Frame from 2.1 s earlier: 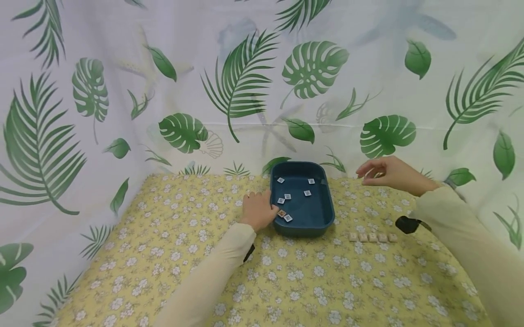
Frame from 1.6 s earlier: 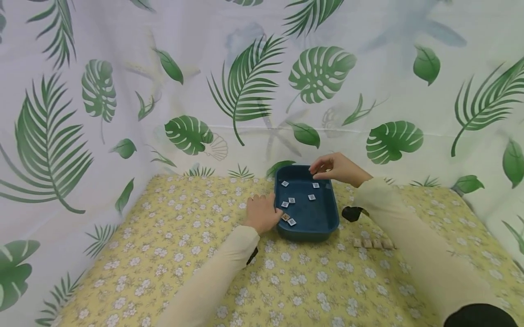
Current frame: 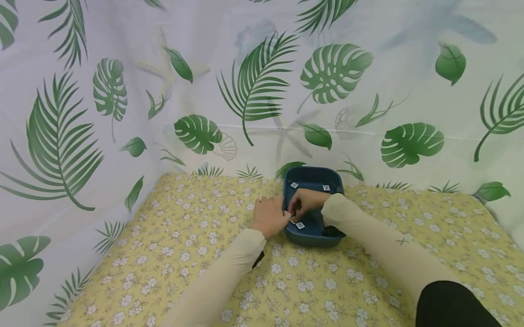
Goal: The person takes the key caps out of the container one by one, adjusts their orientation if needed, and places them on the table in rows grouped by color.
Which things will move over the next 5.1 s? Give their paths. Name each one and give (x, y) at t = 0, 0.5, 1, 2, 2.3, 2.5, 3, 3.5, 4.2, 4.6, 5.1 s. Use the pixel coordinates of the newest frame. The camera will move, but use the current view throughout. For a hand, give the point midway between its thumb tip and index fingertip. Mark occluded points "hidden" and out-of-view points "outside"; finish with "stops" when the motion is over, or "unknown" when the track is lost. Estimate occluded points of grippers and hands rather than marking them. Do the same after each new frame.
beige key cap: (294, 218) (294, 217) (297, 207) (336, 187) (351, 192) (360, 195) (375, 204) (385, 215) (411, 224) (424, 232) (428, 243)
right hand: (298, 214) (298, 214) (302, 203) (336, 187) (351, 191) (359, 194) (371, 201) (381, 210) (401, 220) (414, 227) (418, 238)

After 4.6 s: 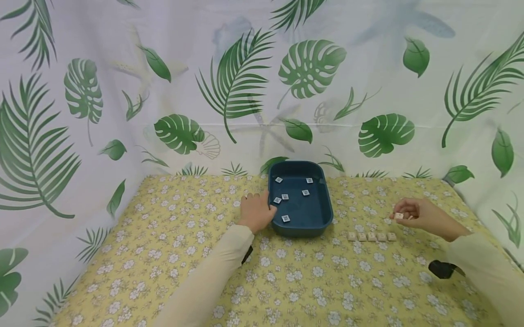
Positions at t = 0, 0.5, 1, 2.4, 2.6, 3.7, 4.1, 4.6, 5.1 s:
beige key cap: (399, 216) (403, 226) (403, 233) (402, 236) (402, 236) (401, 236) hidden hidden hidden
right hand: (391, 213) (395, 222) (396, 229) (395, 232) (396, 231) (348, 175) (309, 177) (288, 192) (285, 203)

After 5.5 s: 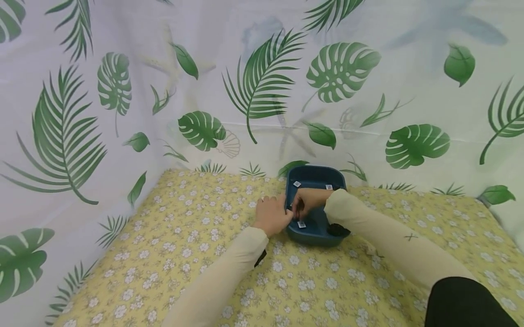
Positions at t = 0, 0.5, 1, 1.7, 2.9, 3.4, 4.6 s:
white key cap: (301, 224) (303, 224) (303, 222) (307, 208) (336, 201) (340, 205) (360, 222)
right hand: (303, 215) (305, 219) (307, 216) (311, 204) (334, 200) (341, 203) (359, 219)

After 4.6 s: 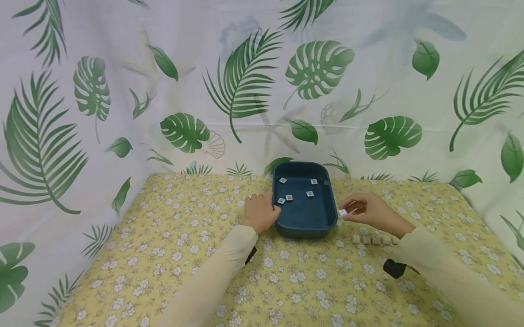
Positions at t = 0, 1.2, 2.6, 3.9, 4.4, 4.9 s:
white key cap: (343, 213) (359, 254) stops
right hand: (342, 210) (357, 250) (360, 215) (293, 176) (291, 190) (294, 196)

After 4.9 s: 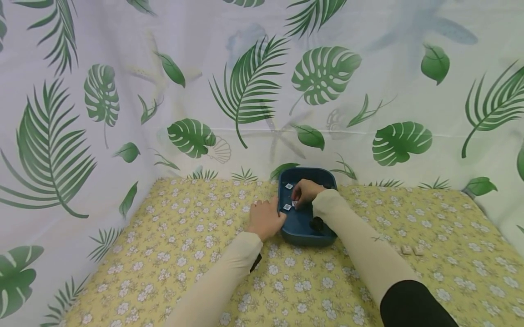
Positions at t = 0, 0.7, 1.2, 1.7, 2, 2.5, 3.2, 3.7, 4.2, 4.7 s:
white key cap: (295, 203) (296, 198) (296, 194) (301, 188) (308, 189) (327, 195) (347, 206) (350, 210) (351, 211) (363, 217)
right hand: (300, 201) (301, 197) (302, 193) (307, 189) (313, 189) (329, 194) (345, 204) (349, 208) (350, 208) (361, 214)

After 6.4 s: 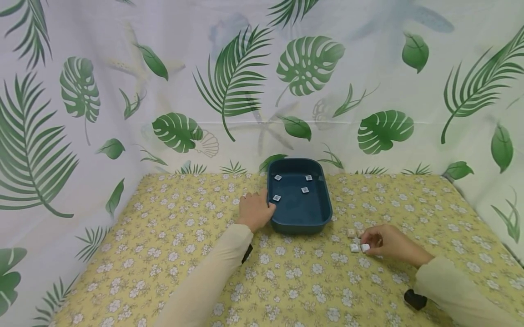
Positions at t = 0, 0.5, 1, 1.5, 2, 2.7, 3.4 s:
right hand: (362, 243) (361, 243) (363, 241) (362, 197) (320, 159) (285, 177) (281, 195)

